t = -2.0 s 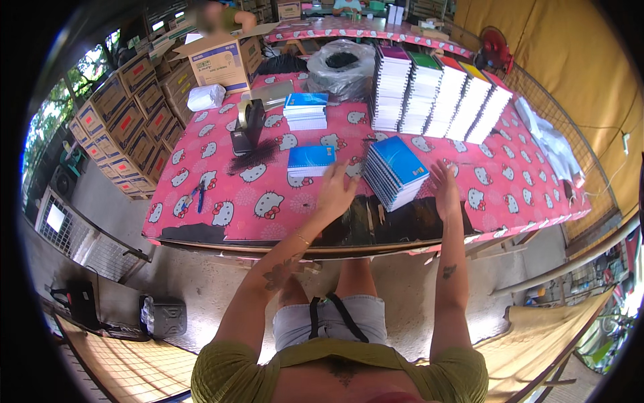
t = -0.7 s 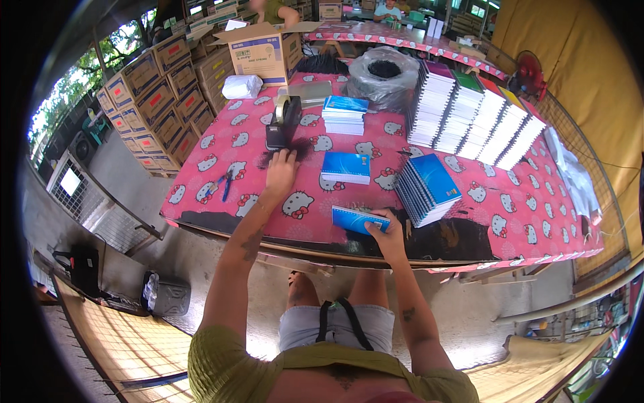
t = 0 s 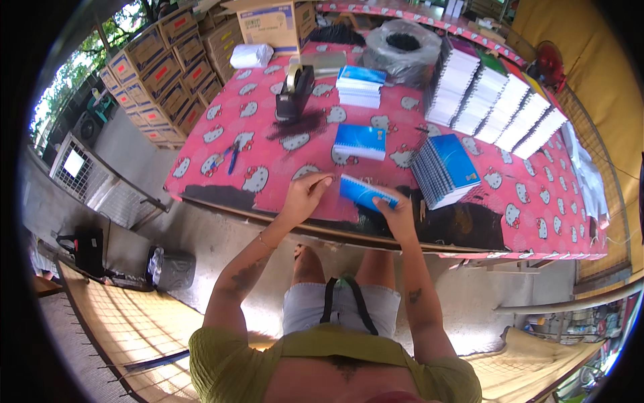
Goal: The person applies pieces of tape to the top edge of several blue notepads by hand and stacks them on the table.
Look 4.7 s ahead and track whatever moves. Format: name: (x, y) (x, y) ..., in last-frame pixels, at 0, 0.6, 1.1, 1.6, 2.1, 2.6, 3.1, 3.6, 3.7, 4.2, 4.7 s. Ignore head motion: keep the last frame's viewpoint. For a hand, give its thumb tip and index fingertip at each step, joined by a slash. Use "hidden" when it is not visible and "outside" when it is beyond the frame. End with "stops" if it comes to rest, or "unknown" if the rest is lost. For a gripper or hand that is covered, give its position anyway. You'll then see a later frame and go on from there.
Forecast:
blue notepad: (367, 194) (368, 194) (367, 195) (376, 202) (366, 214) (364, 218) (377, 217) (371, 224) (372, 206) (358, 198) (362, 206)
left hand: (325, 182)/(329, 174) (333, 183)/(334, 172) (342, 185)/(345, 175) (360, 209)/(358, 176) (367, 203)/(359, 165) (353, 207)/(353, 200) (369, 227)/(367, 193) (376, 228)/(377, 186) (379, 239)/(381, 197) (377, 232)/(376, 194) (372, 205)/(375, 195)
right hand: (375, 200)/(374, 188) (376, 199)/(374, 188) (375, 198)/(373, 189) (381, 202)/(380, 194) (371, 206)/(370, 196) (374, 212)/(373, 203) (379, 211)/(377, 201) (374, 218)/(373, 206) (377, 215)/(375, 203) (369, 206)/(367, 196) (364, 208)/(364, 204)

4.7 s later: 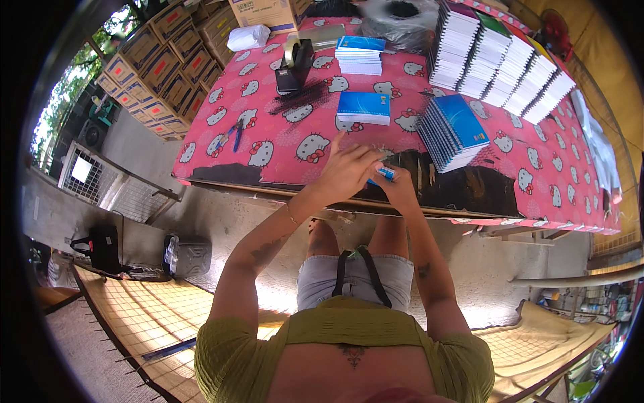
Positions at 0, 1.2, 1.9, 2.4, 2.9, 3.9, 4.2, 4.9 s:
blue notepad: (370, 171) (403, 148) (465, 119) stops
blue notepad: (364, 105) (364, 105) (364, 105) (364, 105) (364, 104) (377, 161) stops
left hand: (380, 169)/(383, 160) (401, 148)/(400, 134) (452, 102)/(454, 92) (455, 102)/(452, 91) (357, 120)/(366, 109) (330, 130)/(331, 121) (336, 152)/(337, 145) (337, 133)/(336, 144)
right hand: (373, 174)/(373, 170) (407, 167)/(418, 142) (489, 127)/(493, 116) (476, 153)/(477, 143) (436, 179)/(436, 168) (386, 167)/(388, 153) (385, 167)/(382, 156) (385, 167)/(382, 156)

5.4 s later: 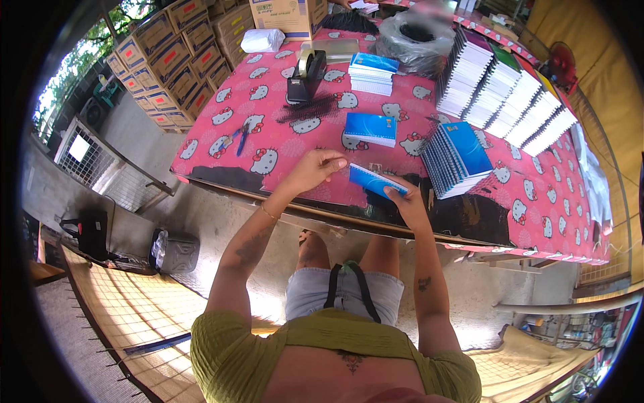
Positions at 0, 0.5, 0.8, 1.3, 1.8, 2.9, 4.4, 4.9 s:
blue notepad: (377, 182) (378, 184) (376, 192) (376, 195) (380, 197) (372, 189) (390, 203) (375, 197)
left hand: (345, 157)/(344, 166) (352, 170)/(351, 163) (358, 179)/(359, 170) (360, 182)/(361, 168) (378, 197)/(372, 151) (388, 211)/(387, 167) (372, 190)/(376, 182) (375, 197)/(384, 187)
right hand: (386, 188)/(383, 177) (387, 189)/(385, 179) (389, 193)/(386, 184) (390, 194)/(389, 183) (393, 195)/(390, 183) (381, 194)/(377, 186) (377, 197)/(378, 187) (384, 194)/(393, 191)

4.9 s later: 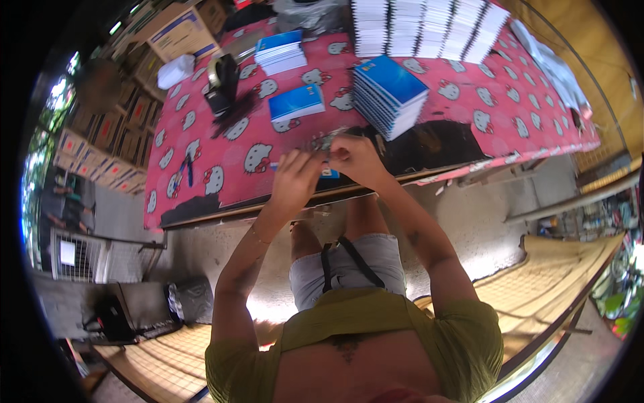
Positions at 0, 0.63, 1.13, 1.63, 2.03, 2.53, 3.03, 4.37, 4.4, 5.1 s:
blue notepad: (310, 169) (305, 168) (381, 60) (396, 78) (390, 79) stops
blue notepad: (296, 102) (296, 102) (296, 102) (296, 102) (296, 102) (289, 102) (332, 141) (323, 150) (324, 150) (327, 162)
left hand: (320, 167)/(323, 155) (316, 164)/(318, 151) (359, 81)/(375, 68) (374, 92)/(378, 70) (399, 85)/(360, 83) (294, 121)/(294, 106) (295, 121)/(295, 109) (286, 150)/(282, 138) (288, 150)/(284, 137) (302, 161)/(299, 149)
right hand: (328, 161)/(336, 154) (332, 162)/(330, 148) (422, 97)/(426, 79) (427, 84)/(422, 73) (401, 72)/(393, 59) (397, 98)/(398, 70) (342, 143)/(346, 124) (332, 151)/(330, 142) (333, 151)/(331, 142) (339, 160)/(335, 151)

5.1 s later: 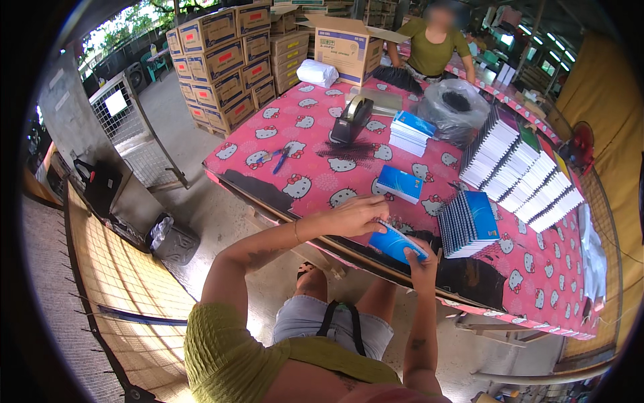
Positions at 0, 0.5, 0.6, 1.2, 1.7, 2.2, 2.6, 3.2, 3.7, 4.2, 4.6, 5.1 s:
blue notepad: (396, 244) (406, 242) (407, 241) (394, 251) (396, 232) (392, 233) (386, 234) (391, 238) (393, 239) (474, 226) (486, 215) (484, 213)
left hand: (384, 230)/(386, 220) (393, 248)/(398, 211) (383, 268)/(391, 232) (397, 250)/(399, 210) (398, 263)/(407, 238) (406, 251)/(413, 214) (400, 252)/(410, 227) (401, 236)/(399, 234) (400, 242)/(401, 234) (473, 209)/(482, 195) (481, 189)/(484, 177) (391, 194)/(398, 188)
right hand: (407, 248)/(407, 240) (410, 246)/(413, 237) (412, 244)/(414, 235) (394, 249)/(396, 240) (402, 241)/(401, 233) (396, 243)/(395, 234) (390, 244)/(392, 236) (414, 245)/(413, 238) (409, 242)/(417, 241) (464, 244)/(479, 220) (497, 223)/(506, 212) (422, 237)/(441, 213)

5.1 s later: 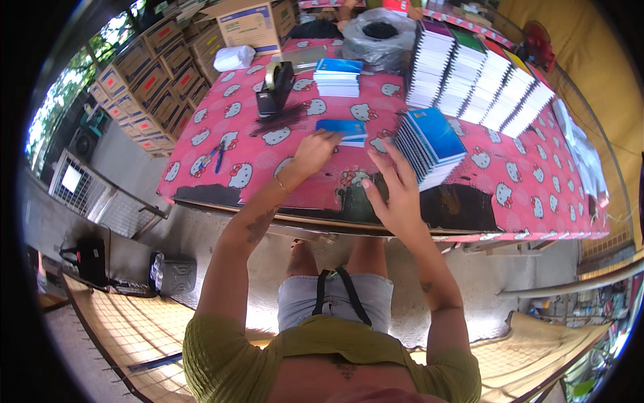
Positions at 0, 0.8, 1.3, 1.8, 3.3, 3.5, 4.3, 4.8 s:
blue notepad: (341, 129) (347, 179) (345, 182) (344, 189) (341, 201) (341, 189) (334, 190) (336, 192)
left hand: (334, 146)/(340, 137) (298, 127)/(296, 117) (309, 173)/(310, 164) (313, 178)/(313, 165) (345, 195)/(328, 154) (347, 236)/(340, 199) (354, 234)/(346, 197) (356, 196)/(356, 182)
right hand: (370, 181)/(381, 149) (356, 185)/(355, 175) (355, 186)/(353, 175) (356, 189)/(353, 181) (347, 197)/(346, 185) (351, 193)/(348, 183) (346, 199)/(342, 183) (344, 203)/(345, 193)

